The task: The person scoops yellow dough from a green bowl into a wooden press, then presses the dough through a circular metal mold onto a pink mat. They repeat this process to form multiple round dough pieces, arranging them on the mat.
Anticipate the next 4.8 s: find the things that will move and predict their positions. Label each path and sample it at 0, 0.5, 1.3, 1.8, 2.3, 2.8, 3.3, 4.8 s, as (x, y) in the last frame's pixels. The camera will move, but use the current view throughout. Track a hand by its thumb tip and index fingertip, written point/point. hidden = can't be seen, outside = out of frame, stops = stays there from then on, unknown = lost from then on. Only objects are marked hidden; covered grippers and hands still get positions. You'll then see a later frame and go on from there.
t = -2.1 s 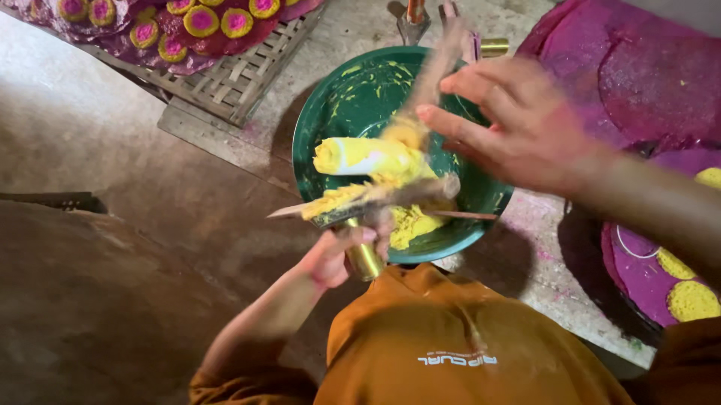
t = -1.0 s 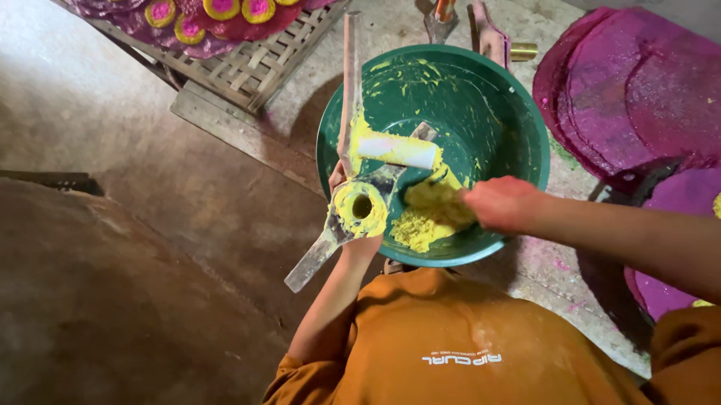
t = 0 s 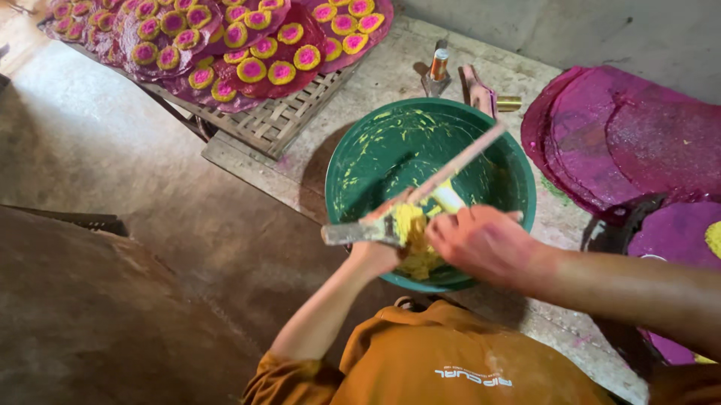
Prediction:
wooden dough press with brass barrel: (397, 216) (367, 175) (402, 187) (372, 196) (357, 179) (365, 168) (338, 141) outside
wooden dough spatula: (434, 225) (414, 213) (448, 191) (451, 198) (442, 183) (427, 189) (418, 233) (441, 238)
left hand: (418, 233)/(412, 188) (386, 187)/(361, 151) (399, 186)/(387, 152) (405, 211)/(390, 170) (389, 188)/(374, 155) (381, 181)/(365, 151) (364, 165)/(358, 142) outside
right hand: (457, 231)/(449, 217) (441, 237)/(428, 209) (468, 198)/(462, 194) (503, 212)/(493, 203) (496, 214)/(476, 190) (456, 221)/(442, 196) (452, 247)/(441, 220) outside

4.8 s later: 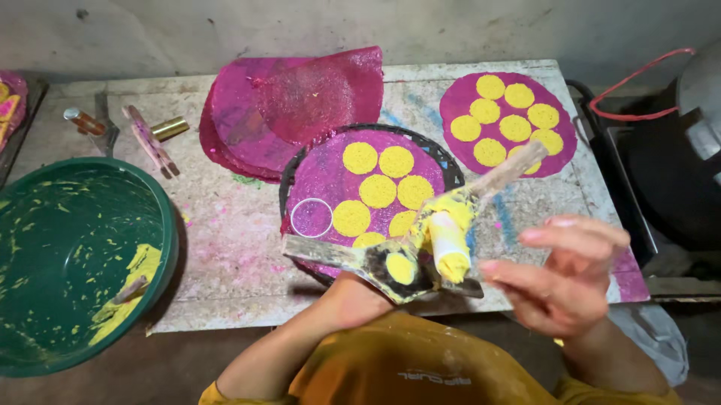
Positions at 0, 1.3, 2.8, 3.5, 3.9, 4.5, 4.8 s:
wooden dough press with brass barrel: (415, 253) (363, 231) (298, 183) (295, 182) (303, 174) (337, 163) (396, 153)
left hand: (411, 288)/(418, 260) (368, 260)/(372, 231) (223, 156)/(232, 156) (218, 146)/(230, 148) (229, 139)/(244, 140) (292, 193)/(290, 168) (318, 229)/(309, 180)
right hand: (486, 277)/(493, 267) (414, 236)/(415, 192) (329, 181)/(352, 221) (326, 188)/(339, 216) (338, 180)/(353, 207) (373, 190)/(362, 190) (428, 188)/(411, 194)

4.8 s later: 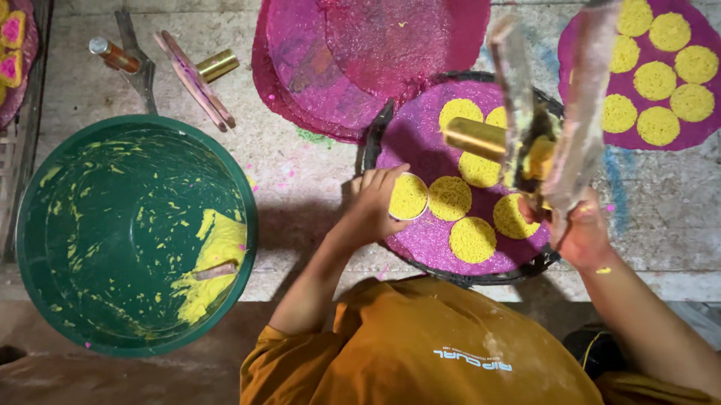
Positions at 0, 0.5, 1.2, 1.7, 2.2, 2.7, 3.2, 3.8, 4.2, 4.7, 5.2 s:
wooden dough press with brass barrel: (539, 146) (555, 144) (416, 119) (426, 108) (432, 104) (451, 104) (509, 85) (517, 78) (338, 43) (342, 68) (342, 68)
white ring mold: (407, 196) (416, 151) (417, 148) (417, 148) (417, 148) (417, 148) (417, 148) (344, 172) (328, 257) hidden hidden
bright pink mat with dough rounds: (464, 180) (464, 180) (464, 180) (464, 180) (464, 180) (464, 180) (464, 180) (464, 180) (464, 180) (464, 180) (478, 194)
left hand: (410, 223)/(405, 165) (424, 173)/(412, 114) (313, 73)/(342, 88) (332, 57)/(356, 73) (338, 59)/(362, 72) (356, 55)/(394, 67) (411, 152)/(384, 105) (366, 204)/(325, 146) (341, 271)/(317, 236) (362, 223)/(356, 203) (393, 161)/(387, 159)
right hand: (594, 209)/(547, 200) (601, 201)/(549, 187) (457, 123)/(475, 161) (463, 116)/(474, 125) (471, 112)/(481, 134) (490, 111)/(498, 134) (542, 123)/(519, 140) (531, 135)/(524, 133) (369, 72)/(386, 56) (511, 124)/(523, 104) (568, 159)/(576, 145)

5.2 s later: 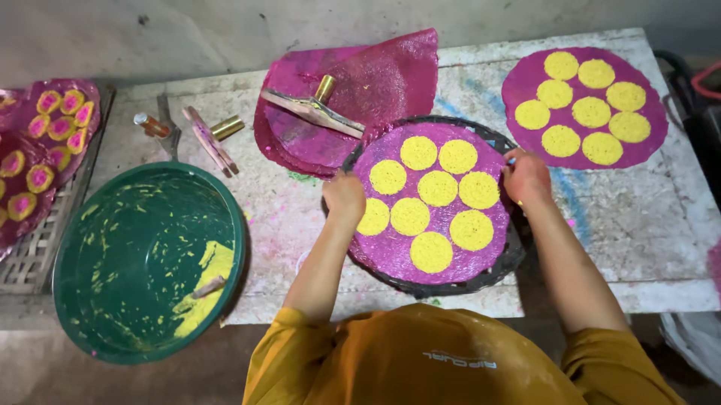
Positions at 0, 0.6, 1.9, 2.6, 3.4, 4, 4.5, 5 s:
wooden dough press with brass barrel: (315, 109) (315, 109) (315, 109) (288, 105) (276, 196) outside (165, 358) (30, 359)
wooden dough spatula: (207, 288) (207, 288) (207, 288) (207, 288) (207, 288) (207, 288) (207, 288) (185, 286)
white ring mold: hidden hidden (307, 272) (295, 265) (342, 234) (377, 212) (377, 212) hidden
bright pink mat with dough rounds: (428, 202) (416, 199) (583, 182) (588, 184) (588, 184) (588, 184) (588, 184) hidden
dark pink round mesh mat: (366, 88) (366, 88) (398, 198) (393, 177) stops
left hand: (352, 181)/(349, 180) (359, 178)/(351, 175) (400, 145)/(394, 131) (280, 262)/(277, 263) (310, 230)/(289, 192) outside/(365, 386) (188, 393)/(214, 355) (77, 347)/(28, 347)
right hand: (503, 166)/(509, 154) (497, 160)/(500, 158) (672, 185)/(691, 167) (326, 129)/(325, 107) (326, 225)/(340, 214) outside/(427, 391) (243, 253)/(214, 249) (155, 301)/(154, 292)

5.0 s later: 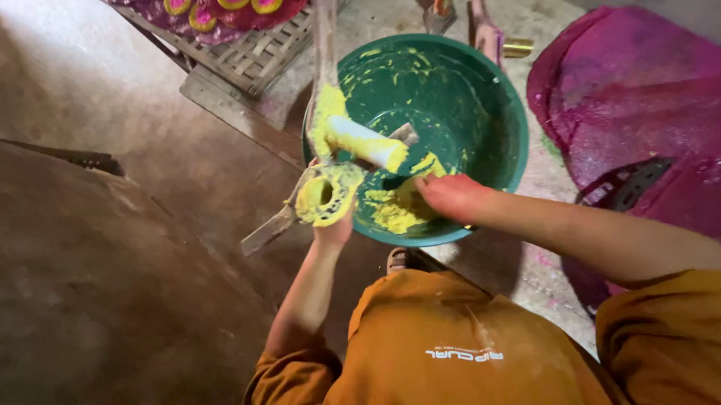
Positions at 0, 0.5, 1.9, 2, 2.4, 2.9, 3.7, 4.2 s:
wooden dough press with brass barrel: (332, 174) (348, 181) (368, 151) (370, 158) (354, 149) (325, 129) (366, 139) (341, 109)
wooden dough spatula: (417, 188) (453, 191) (444, 169) (438, 172) (437, 169) (440, 133) (404, 159) (388, 102)
left hand: (354, 188)/(325, 159) (340, 174)/(343, 154) (388, 176)/(382, 139) (384, 173)/(379, 130) (375, 164)/(362, 121) (358, 144)/(343, 111) (381, 169)/(379, 120) (359, 114)/(337, 78)
right hand: (425, 194)/(420, 182) (473, 203)/(454, 194) (498, 183)/(479, 166) (492, 177)/(467, 155) (492, 186)/(473, 167) (509, 156)/(478, 132) (445, 164)/(440, 152) (427, 142)/(410, 96)

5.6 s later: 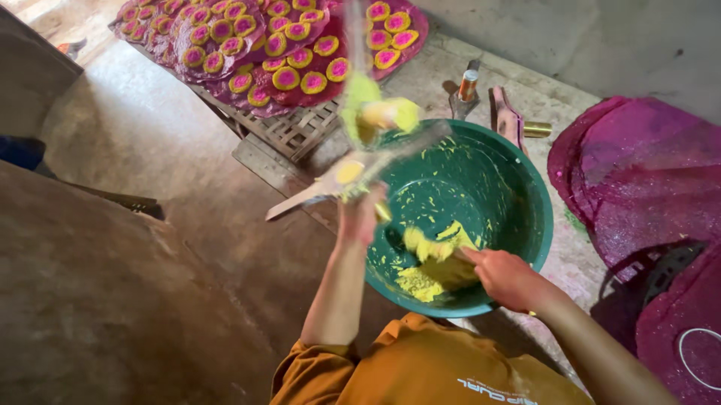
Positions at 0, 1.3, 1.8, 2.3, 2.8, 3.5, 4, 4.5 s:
wooden dough press with brass barrel: (355, 158) outside outside outside outside outside outside outside
white ring mold: (702, 358) hidden outside outside stops
left hand: (384, 189)/(379, 176) outside outside/(709, 305) outside (692, 237)/(710, 236) (715, 227)/outside (715, 234)/outside outside
right hand: (474, 260)/(464, 238) outside outside outside outside outside outside outside

